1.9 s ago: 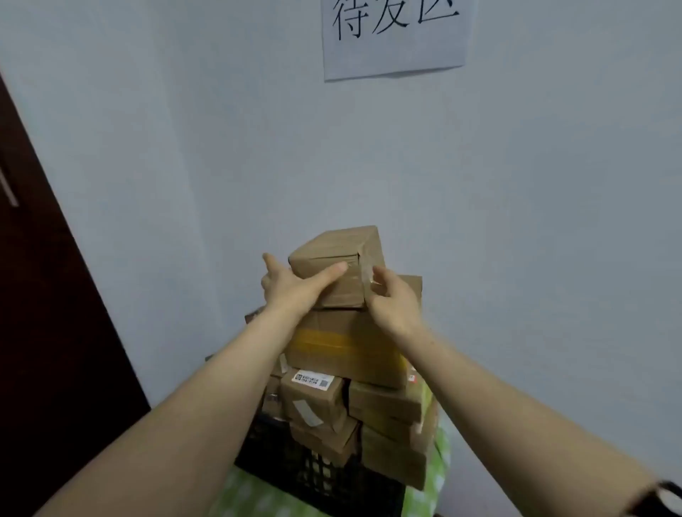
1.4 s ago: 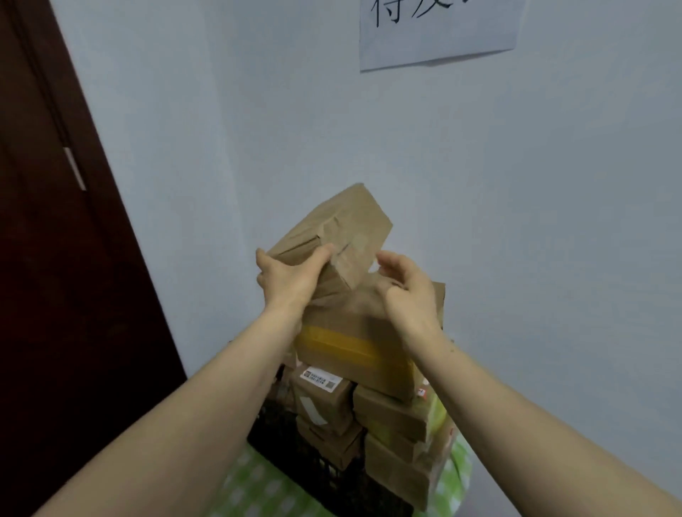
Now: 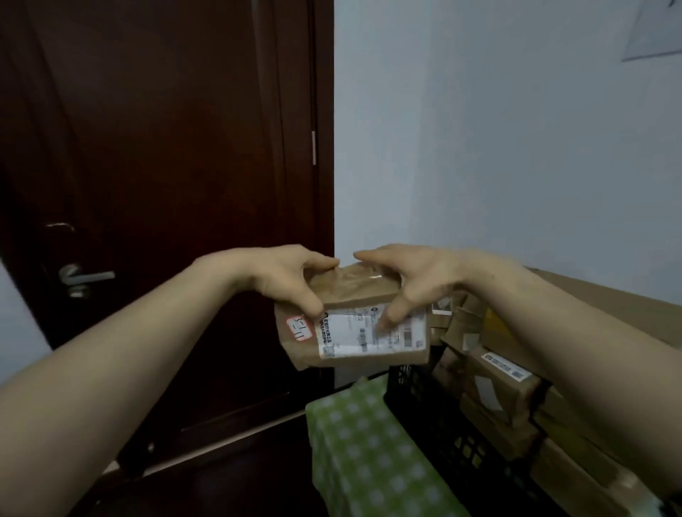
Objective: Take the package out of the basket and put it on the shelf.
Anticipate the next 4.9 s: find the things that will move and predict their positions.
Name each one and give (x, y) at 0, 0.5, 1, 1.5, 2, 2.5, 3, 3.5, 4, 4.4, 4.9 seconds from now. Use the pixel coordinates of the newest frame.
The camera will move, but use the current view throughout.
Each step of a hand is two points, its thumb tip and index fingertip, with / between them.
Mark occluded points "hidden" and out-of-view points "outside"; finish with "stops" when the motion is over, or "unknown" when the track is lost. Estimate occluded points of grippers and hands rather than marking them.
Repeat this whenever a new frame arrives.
small crumpled brown parcel with white label: (354, 320) (352, 264) (340, 277) (340, 349) (294, 280) (256, 286) (45, 307) hidden hidden hidden hidden
left hand: (325, 321)/(342, 264) (343, 293)/(333, 282) (330, 311)/(323, 285) (311, 363)/(327, 274) (293, 319)/(297, 304) (256, 330)/(262, 303) (93, 356)/(100, 336) outside unknown
right hand: (376, 325)/(353, 248) (367, 291)/(373, 255) (363, 310)/(354, 266) (352, 349)/(328, 284) (338, 301)/(336, 283) (313, 306)/(302, 287) (162, 333)/(163, 301) outside unknown

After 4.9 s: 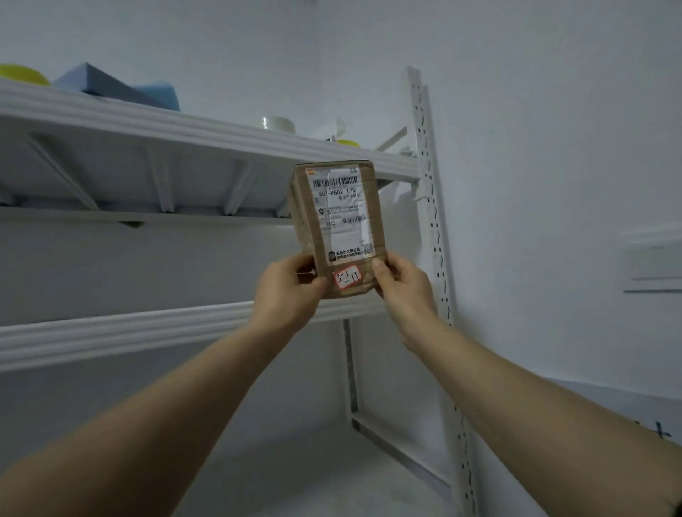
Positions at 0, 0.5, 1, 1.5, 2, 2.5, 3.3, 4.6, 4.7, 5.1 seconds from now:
small crumpled brown parcel with white label: (338, 228) (357, 234) (376, 245) (380, 248) (382, 248) (367, 247) stops
left hand: (326, 277)/(333, 260) (355, 265)/(356, 261) (379, 270)/(371, 272) (380, 271)/(375, 275) (388, 273)/(385, 256) outside/(605, 499) unknown
right hand: (376, 259)/(365, 256) (377, 259)/(380, 254) (392, 270)/(398, 260) (394, 271)/(402, 263) (422, 282)/(437, 263) outside unknown

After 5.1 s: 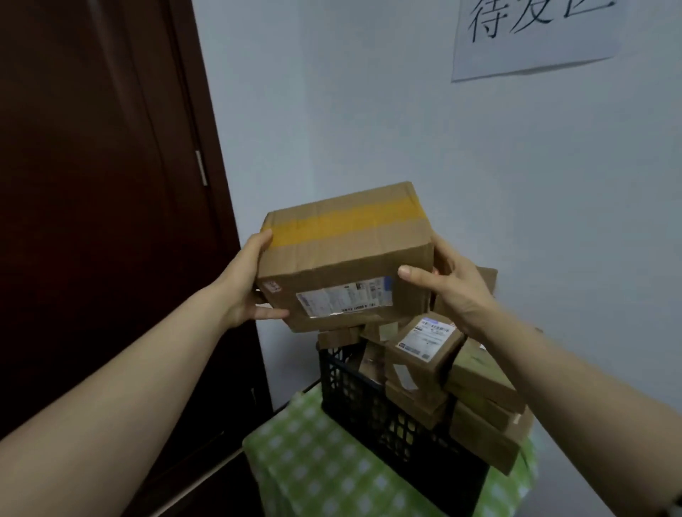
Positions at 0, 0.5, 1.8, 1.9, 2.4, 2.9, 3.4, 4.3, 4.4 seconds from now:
large cardboard box with yellow tape: (346, 258) (263, 277) (145, 245) (128, 243) outside hidden hidden hidden hidden
left hand: (274, 231)/(286, 250) (198, 279)/(196, 243) (47, 304)/(46, 278) (27, 304)/(41, 268) outside unknown
right hand: (401, 271)/(409, 229) (343, 227)/(334, 226) (185, 302)/(213, 257) (178, 297)/(204, 249) (79, 278)/(95, 241) outside unknown

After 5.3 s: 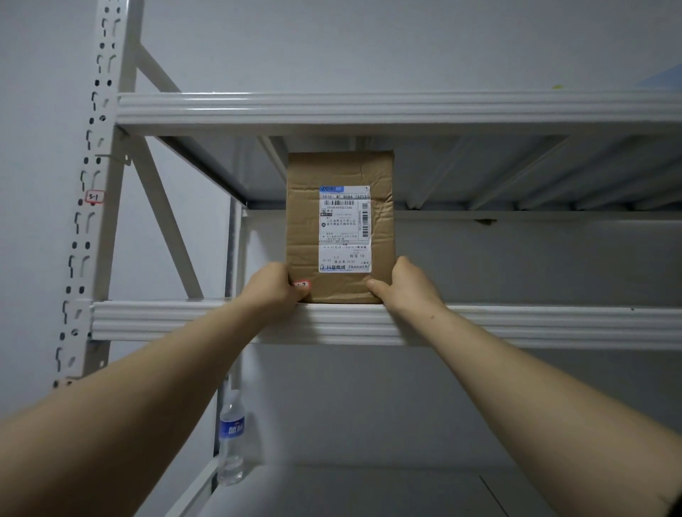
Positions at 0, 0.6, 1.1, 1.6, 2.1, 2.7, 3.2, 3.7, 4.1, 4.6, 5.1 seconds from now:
left hand: (307, 283)/(299, 294) (458, 419)/(443, 349) unknown
right hand: (367, 279)/(393, 272) (590, 424)/(652, 369) unknown

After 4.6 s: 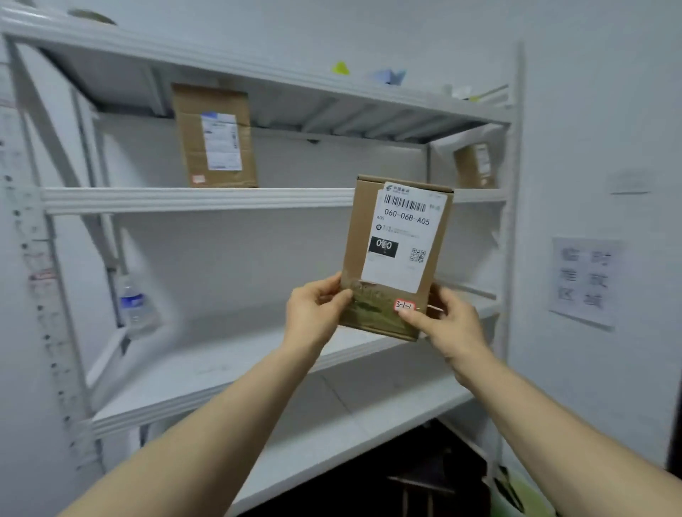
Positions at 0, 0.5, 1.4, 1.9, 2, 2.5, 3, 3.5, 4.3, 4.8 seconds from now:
flat cardboard box with shiny tape and 060 label: (394, 257) (220, 172) (80, 127) (85, 137) (85, 137) (86, 137) (89, 138) (89, 138) hidden hidden
left hand: (347, 296)/(350, 275) (192, 219)/(173, 191) (26, 178)/(27, 150) (54, 186)/(71, 186) (53, 188)/(72, 189) (51, 185)/(63, 186) (78, 182)/(92, 169) (186, 262)/(193, 252) outside/(615, 484) unknown
right hand: (398, 317)/(410, 290) (228, 221)/(238, 197) (99, 166)/(115, 161) (105, 168)/(119, 165) (106, 168)/(121, 165) (107, 167)/(125, 161) (118, 172)/(138, 143) (221, 264)/(219, 254) outside unknown

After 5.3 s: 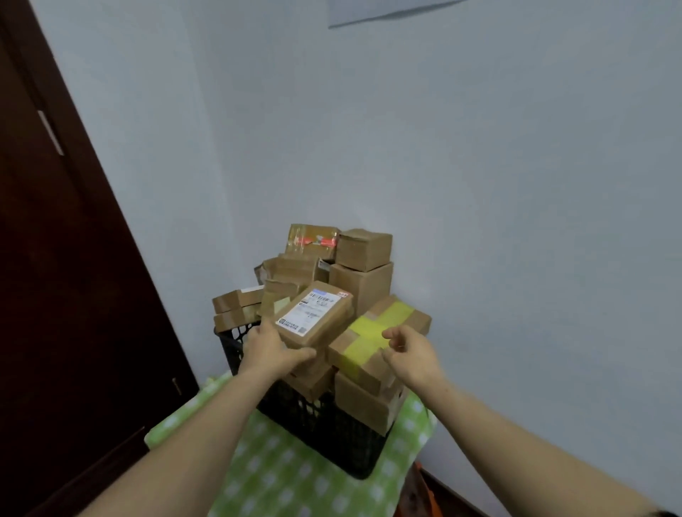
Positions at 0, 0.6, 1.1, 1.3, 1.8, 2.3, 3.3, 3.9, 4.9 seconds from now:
small cardboard box with blue-marked label: (314, 317) (294, 301) (99, 382) outside hidden hidden hidden hidden hidden
left hand: (317, 353)/(274, 323) (290, 348)/(233, 291) (10, 469)/outside outside unknown
right hand: (386, 350)/(382, 336) (360, 294)/(359, 287) (150, 339)/(145, 343) outside unknown

